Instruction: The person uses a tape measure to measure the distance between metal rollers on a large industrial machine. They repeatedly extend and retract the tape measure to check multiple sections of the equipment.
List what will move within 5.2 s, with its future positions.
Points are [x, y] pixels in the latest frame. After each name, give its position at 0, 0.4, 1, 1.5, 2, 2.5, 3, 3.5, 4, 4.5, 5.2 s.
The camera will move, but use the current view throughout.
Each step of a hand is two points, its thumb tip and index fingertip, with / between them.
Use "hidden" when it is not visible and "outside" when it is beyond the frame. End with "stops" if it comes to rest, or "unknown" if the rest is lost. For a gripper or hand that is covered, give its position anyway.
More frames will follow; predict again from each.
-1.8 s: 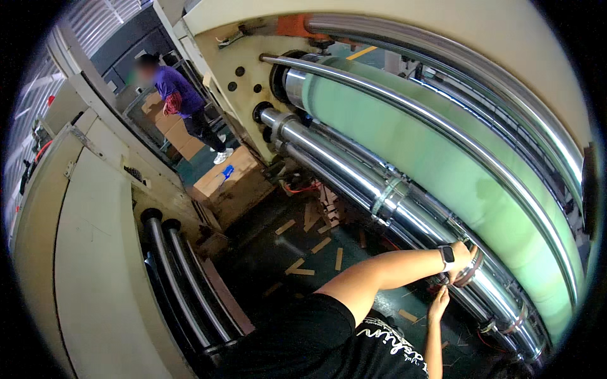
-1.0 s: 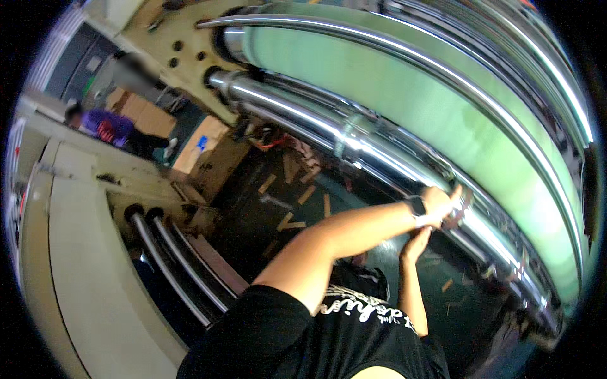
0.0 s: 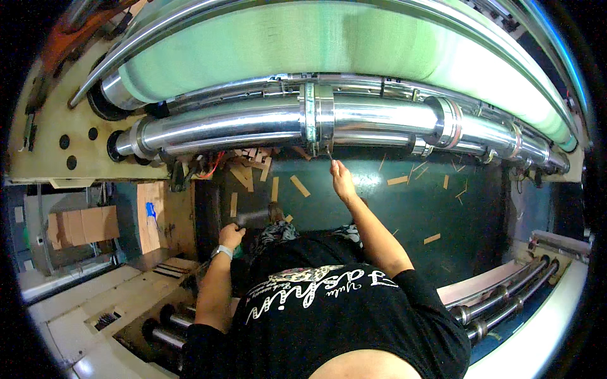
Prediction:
green tape measure: [236, 249] [254, 247] [259, 252] [266, 250] [260, 223] [224, 194] [228, 166] [232, 164] [230, 165] stops
metal hex key: [331, 156] [320, 159] [341, 144] [310, 153] [357, 160] [407, 169] [342, 167] [286, 167] [281, 165] [288, 163] [292, 165]
small metal blade holder: [307, 147] [307, 147] [307, 147] [307, 147] [307, 147] [307, 147] [307, 147] [307, 147] [286, 146] [291, 147] [293, 145]
left hand: [245, 230]/[237, 228] [260, 222]/[254, 221] [259, 229]/[254, 231] [268, 229]/[263, 229] [274, 202]/[268, 180] [244, 188]/[244, 185] [241, 148]/[238, 149] stops
right hand: [334, 161]/[334, 171] [322, 159]/[313, 169] [344, 148]/[350, 146] [318, 157]/[318, 156] [271, 200]/[270, 198] [402, 173]/[400, 178] [442, 150]/[440, 156] [301, 160]/[284, 162] [297, 150]/[283, 151] [304, 149]/[291, 150] [308, 150]/[294, 152]

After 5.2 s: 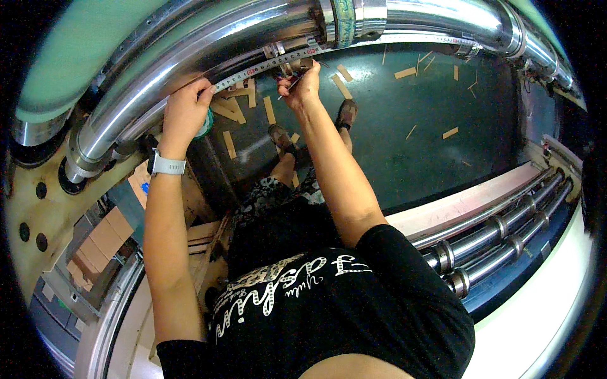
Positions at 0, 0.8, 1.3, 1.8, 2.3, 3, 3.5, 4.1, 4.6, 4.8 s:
green tape measure: [203, 123] [204, 121] [204, 121] [203, 119] [222, 114] [253, 94] stops
metal hex key: [293, 85] [289, 90] [301, 86] hidden hidden hidden [363, 75] [315, 77] [315, 75] [327, 83]
left hand: [213, 88]/[208, 89] [214, 87]/[208, 87] [213, 86]/[207, 87] [210, 86]/[207, 83] [238, 77]/[232, 77] [281, 56]/[267, 60] stops
right hand: [310, 60]/[291, 67] [315, 57]/[293, 63] [315, 57]/[292, 67] [483, 53]/[477, 47] [481, 44]/[480, 47] [484, 53]/[480, 55] [359, 75]/[351, 86] [322, 85]/[324, 81] [320, 80]/[325, 79] [331, 66]/[317, 83]

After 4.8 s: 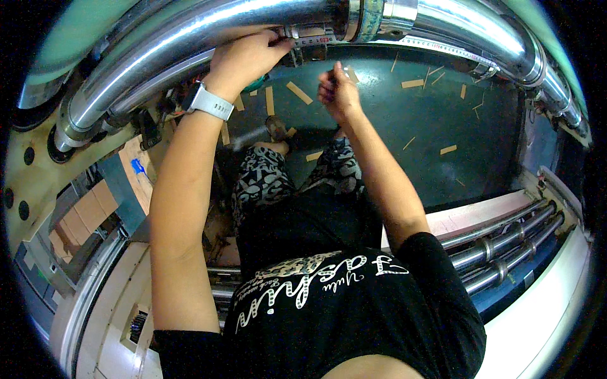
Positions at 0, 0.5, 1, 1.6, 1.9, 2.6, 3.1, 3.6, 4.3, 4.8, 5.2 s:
green tape measure: [253, 82] [254, 84] [253, 85] [261, 97] [258, 144] [204, 205] [198, 206] [239, 165] [241, 161] hidden hidden
metal hex key: [333, 80] [295, 92] [294, 92] [339, 93] [323, 63] [304, 72] [304, 68] [296, 75] outside outside [385, 51]
steel collar with green band: [379, 18] [379, 18] [379, 18] [379, 18] [379, 18] [379, 18] [379, 18] [379, 18] outside outside outside
left hand: [291, 42]/[272, 45] [291, 42]/[271, 49] [290, 42]/[271, 47] [307, 79]/[276, 82] [272, 128]/[252, 129] [207, 169]/[201, 173] [199, 176]/[193, 178] [247, 141]/[238, 141] [243, 124]/[240, 124] [308, 28]/outside [361, 44]/outside
right hand: [340, 62]/[323, 78] [322, 47]/[296, 56] [323, 46]/[296, 57] [352, 108]/[348, 96] [336, 70]/[331, 67] [315, 72]/[295, 77] [302, 73]/[297, 77] [292, 79]/[289, 77] outside outside [396, 66]/[397, 62]

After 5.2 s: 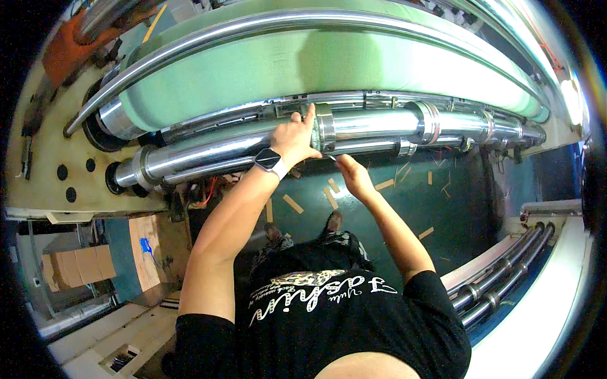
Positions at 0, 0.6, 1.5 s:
right hand: [339, 165]/[340, 163] [331, 165]/[331, 161] [322, 166]/[315, 169]

